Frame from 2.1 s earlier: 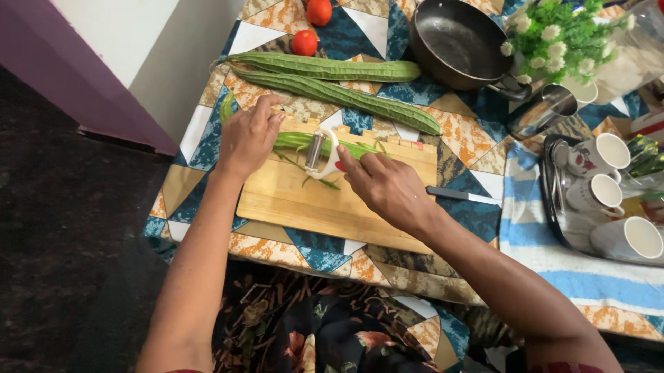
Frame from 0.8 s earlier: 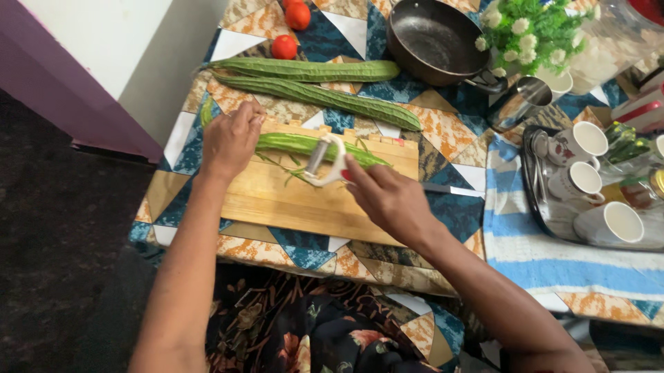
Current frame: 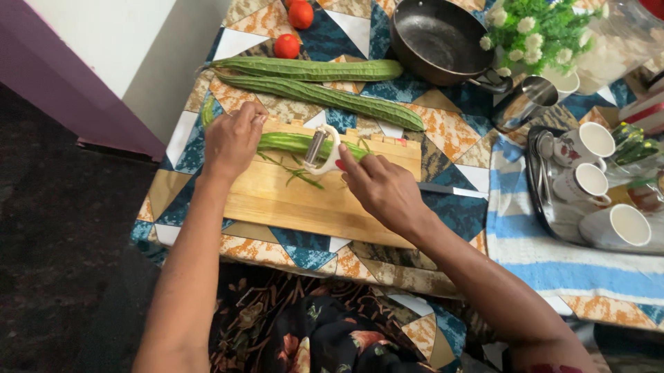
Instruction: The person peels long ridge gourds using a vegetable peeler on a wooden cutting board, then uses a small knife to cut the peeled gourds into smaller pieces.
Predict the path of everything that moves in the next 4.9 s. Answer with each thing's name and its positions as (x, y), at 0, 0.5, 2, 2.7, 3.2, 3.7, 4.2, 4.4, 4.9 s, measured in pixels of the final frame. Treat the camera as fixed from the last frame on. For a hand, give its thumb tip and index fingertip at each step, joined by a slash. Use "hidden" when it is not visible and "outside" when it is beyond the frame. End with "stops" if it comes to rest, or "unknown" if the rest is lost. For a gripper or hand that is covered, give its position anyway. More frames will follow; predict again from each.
white and red vegetable peeler: (329, 154) (404, 184) (297, 163) (342, 170) (332, 164) (408, 176) (350, 172) (298, 169) (269, 158)
long ridge gourd with curved tail: (289, 142) (294, 144) (277, 152) (296, 149) (295, 146) (297, 145) (290, 150) (272, 155) (294, 154)
left hand: (263, 116)/(261, 115) (265, 117)/(261, 117) (259, 118)/(256, 96) (259, 116)/(259, 100) (259, 114)/(258, 102) (257, 112)/(257, 103) (262, 115)/(261, 107) stops
right hand: (346, 178)/(340, 147) (418, 207)/(417, 180) (321, 180)/(306, 151) (360, 189)/(352, 160) (352, 182)/(342, 154) (421, 198)/(421, 171) (365, 194)/(362, 164) (319, 190)/(310, 157) (300, 178)/(278, 148)

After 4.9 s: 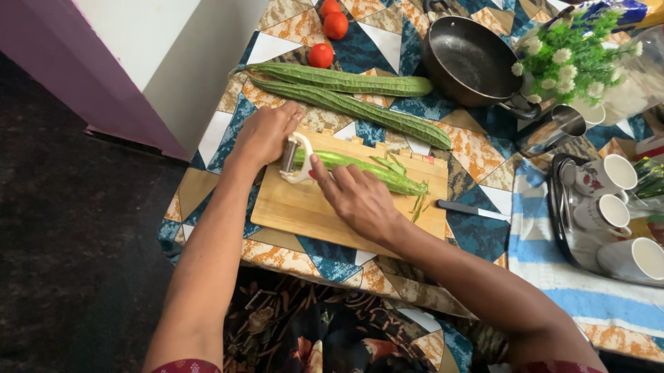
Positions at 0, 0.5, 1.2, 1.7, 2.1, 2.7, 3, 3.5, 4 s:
white and red vegetable peeler: (303, 164) (352, 179) (441, 198) (444, 202) (449, 198) (377, 179) (334, 172) (293, 166) (322, 176)
long ridge gourd with curved tail: (322, 161) (312, 159) (312, 160) (301, 160) (296, 159) (286, 171) (276, 168) (256, 173) (273, 175)
left hand: (301, 116)/(297, 115) (301, 116)/(295, 115) (296, 119)/(290, 119) (275, 114)/(269, 113) (267, 169)/(264, 149) (272, 164)/(253, 178) (249, 177)/(255, 158) (239, 175)/(252, 158) (242, 176)/(256, 161)
right hand: (330, 186)/(315, 155) (381, 201)/(365, 172) (453, 221)/(453, 195) (455, 224)/(458, 194) (454, 220)/(460, 190) (389, 200)/(390, 166) (349, 189)/(343, 158) (312, 182)/(300, 153) (340, 191)/(327, 163)

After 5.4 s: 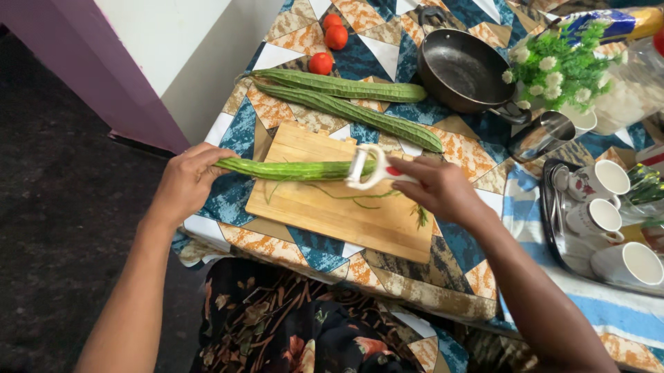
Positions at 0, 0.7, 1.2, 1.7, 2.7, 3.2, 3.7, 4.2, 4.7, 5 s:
white and red vegetable peeler: (381, 169) (430, 179) (399, 167) (355, 163) (270, 172) (339, 168) (258, 170) (299, 176) (391, 169) (418, 190)
long ridge gourd with curved tail: (275, 171) (271, 171) (286, 165) (264, 157) (249, 176) (272, 175) (240, 182) (266, 181) (270, 178) (285, 175)
left hand: (222, 165)/(233, 153) (222, 167)/(231, 152) (289, 177)/(292, 151) (246, 171)/(246, 146) (237, 182)/(242, 164) (240, 180)/(248, 170) (244, 185)/(235, 175) (247, 183)/(237, 179) (246, 183)/(242, 170) (275, 185)/(276, 165)
right hand: (396, 186)/(390, 158) (443, 194)/(437, 172) (407, 186)/(407, 158) (370, 182)/(369, 152) (298, 183)/(283, 160) (360, 184)/(348, 160) (285, 177)/(273, 156) (325, 186)/(312, 163) (408, 191)/(403, 160) (430, 209)/(433, 184)

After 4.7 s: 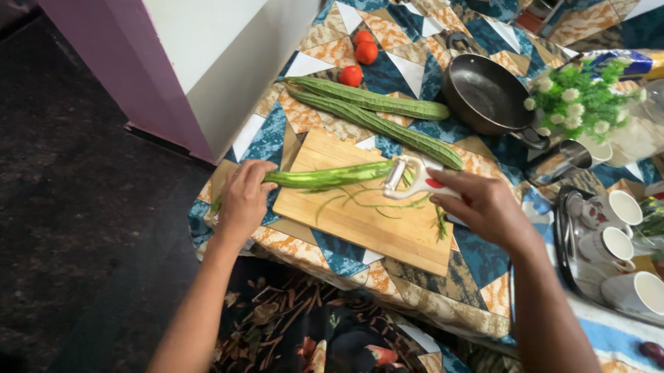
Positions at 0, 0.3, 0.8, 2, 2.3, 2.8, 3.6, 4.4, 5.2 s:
white and red vegetable peeler: (421, 180) (439, 204) (456, 195) (504, 213) stops
small black-handled knife: (456, 220) hidden hidden (467, 231) (479, 245) (392, 202) (378, 193) (392, 213) (445, 226)
long ridge gourd with curved tail: (296, 180) (311, 179) (303, 185) (286, 175) (256, 182) (259, 186) (258, 186) (249, 180) (234, 169)
left hand: (272, 184)/(271, 171) (300, 188)/(304, 169) (306, 186)/(311, 174) (319, 181)/(329, 157) (315, 194)/(319, 171) (352, 192)/(349, 177) (354, 192)/(351, 175) (341, 162)/(337, 149) (316, 137)/(314, 118)
right hand: (433, 203)/(429, 173) (448, 223)/(450, 199) (467, 210)/(455, 200) (456, 242)/(463, 222) (468, 258)/(465, 235) (395, 231)/(402, 204) (380, 220)/(383, 197) (396, 238)/(399, 213) (492, 256)/(497, 244)

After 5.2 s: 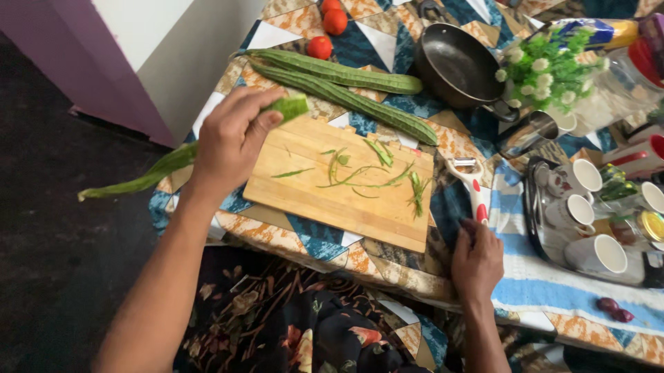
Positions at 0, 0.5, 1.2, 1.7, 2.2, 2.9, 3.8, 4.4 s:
small black-handled knife: (417, 204) (449, 210) (449, 210) (449, 210) (449, 210) (449, 210) (466, 224) (369, 176)
long ridge gourd with curved tail: (192, 153) (183, 141) (205, 168) (211, 165) (203, 163) (199, 162) (283, 171) (292, 170)
green gourd peel strips: (373, 172) (373, 172) (392, 156) (411, 160) (396, 140) (410, 144) (401, 142) (401, 142)
left hand: (281, 116)/(279, 95) (231, 94)/(240, 76) (303, 174)/(302, 156) (304, 171)/(303, 156) (307, 182)/(306, 159) (285, 180)/(283, 154) (303, 187)/(295, 162) (316, 182)/(307, 159)
right hand: (461, 230)/(466, 218) (275, 246)/(261, 188) (343, 199)/(338, 156) (378, 259)/(367, 212) (395, 160)/(394, 147) (351, 152)/(352, 129) (464, 227)/(466, 220) (372, 196)/(377, 180)

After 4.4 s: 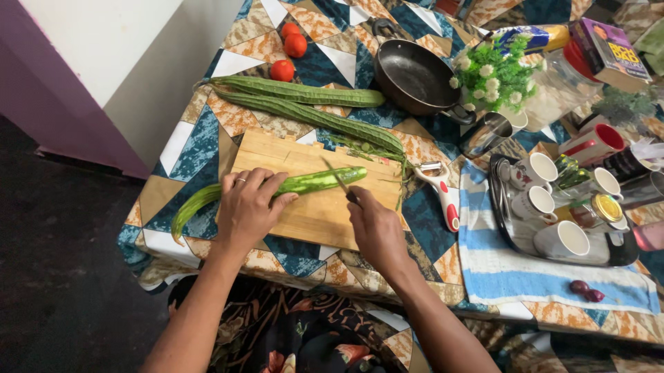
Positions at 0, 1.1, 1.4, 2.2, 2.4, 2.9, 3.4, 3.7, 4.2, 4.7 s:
small black-handled knife: (343, 186) (347, 201) (321, 194) (266, 182) (266, 183) (262, 179) (321, 217) (379, 212) (398, 201) (388, 200)
long ridge gourd with curved tail: (270, 188) (244, 185) (252, 186) (245, 186) (247, 185) (252, 184) (225, 170) (209, 145) (198, 160) (198, 160)
left hand: (295, 197)/(284, 176) (305, 193)/(291, 158) (256, 206)/(243, 175) (250, 194)/(242, 180) (249, 190)/(241, 179) (249, 193)/(242, 182) (236, 173)/(226, 164) (214, 148)/(211, 137) (332, 173)/(334, 170) (329, 201)/(326, 185)
right hand: (351, 206)/(354, 189) (358, 224)/(360, 201) (333, 217)/(333, 191) (287, 209)/(281, 181) (289, 210)/(281, 182) (290, 215)/(279, 181) (335, 237)/(330, 212) (388, 235)/(387, 214) (403, 223)/(404, 205) (393, 223)/(392, 206)

